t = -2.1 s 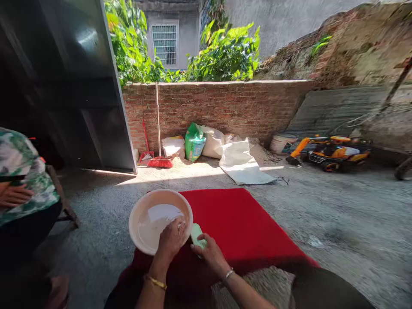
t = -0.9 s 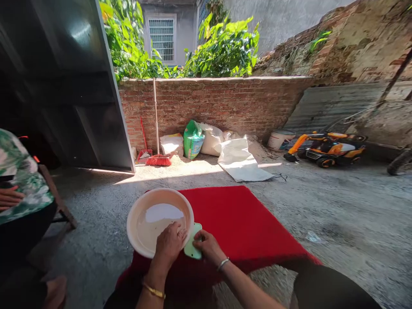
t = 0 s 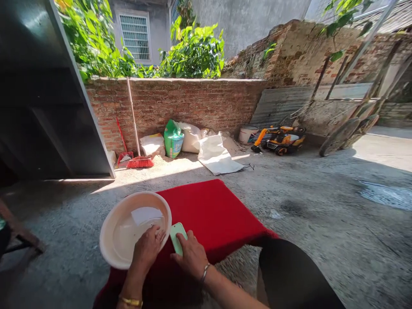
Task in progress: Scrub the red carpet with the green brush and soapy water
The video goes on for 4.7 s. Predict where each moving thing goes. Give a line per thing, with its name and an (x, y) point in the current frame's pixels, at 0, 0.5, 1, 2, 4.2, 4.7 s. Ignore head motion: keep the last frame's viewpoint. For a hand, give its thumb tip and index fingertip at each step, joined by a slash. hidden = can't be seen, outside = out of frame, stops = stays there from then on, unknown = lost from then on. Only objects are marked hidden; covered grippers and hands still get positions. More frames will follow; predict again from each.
light green scrub brush: (180, 239) (243, 221) (187, 259) hidden (194, 238) (215, 222)
right hand: (173, 256)/(174, 238) (239, 226)/(237, 219) (195, 281)/(182, 259) unknown

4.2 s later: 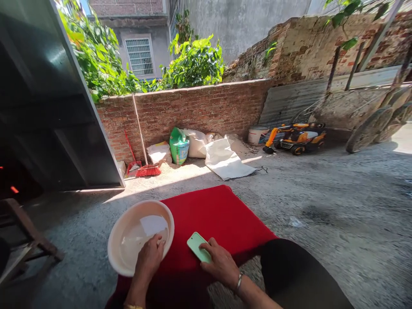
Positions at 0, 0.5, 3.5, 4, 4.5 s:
light green scrub brush: (201, 249) (223, 232) (200, 205) (177, 197) (185, 199)
right hand: (206, 263)/(198, 251) (223, 240)/(220, 234) (201, 213)/(199, 211) (175, 203)/(176, 200) unknown

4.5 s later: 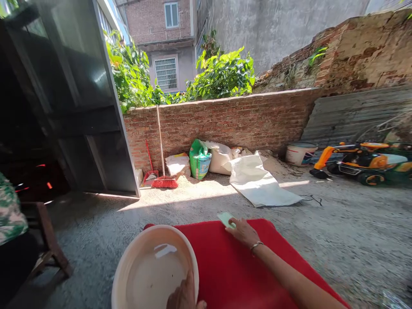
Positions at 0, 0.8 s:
light green scrub brush: (206, 227) (221, 234)

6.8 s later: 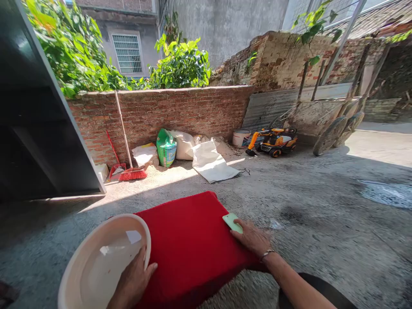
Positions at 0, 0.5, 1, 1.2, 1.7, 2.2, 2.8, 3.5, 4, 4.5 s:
light green scrub brush: (234, 224) (207, 238) (239, 219) (195, 221) (234, 213) (191, 225) (229, 212) (217, 217) (195, 226) (214, 220)
right hand: (233, 230)/(231, 225) (210, 248)/(202, 235) (236, 224)/(234, 221) (197, 231)/(193, 219) (228, 215)/(228, 215) (191, 234)/(191, 223) (225, 218)/(226, 216) (216, 224)/(216, 221) (195, 236)/(193, 230) (212, 227)/(212, 224)

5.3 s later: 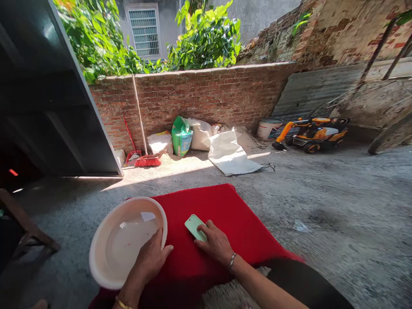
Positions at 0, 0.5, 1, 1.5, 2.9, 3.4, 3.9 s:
light green scrub brush: (197, 228) (237, 223) (189, 243) (258, 222) hidden (206, 244) (256, 243)
right hand: (197, 240)/(195, 233) (233, 229)/(235, 227) (190, 258)/(188, 248) (250, 225)/(253, 226) unknown

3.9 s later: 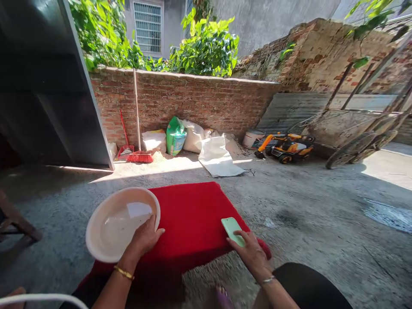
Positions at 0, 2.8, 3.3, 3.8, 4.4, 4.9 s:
light green scrub brush: (234, 232) (253, 226) (166, 251) (176, 218) (227, 203) (167, 205)
right hand: (228, 237)/(230, 236) (243, 226)/(248, 229) (172, 265)/(164, 257) (173, 225)/(175, 225) (224, 208)/(225, 209) (166, 215)/(166, 208)

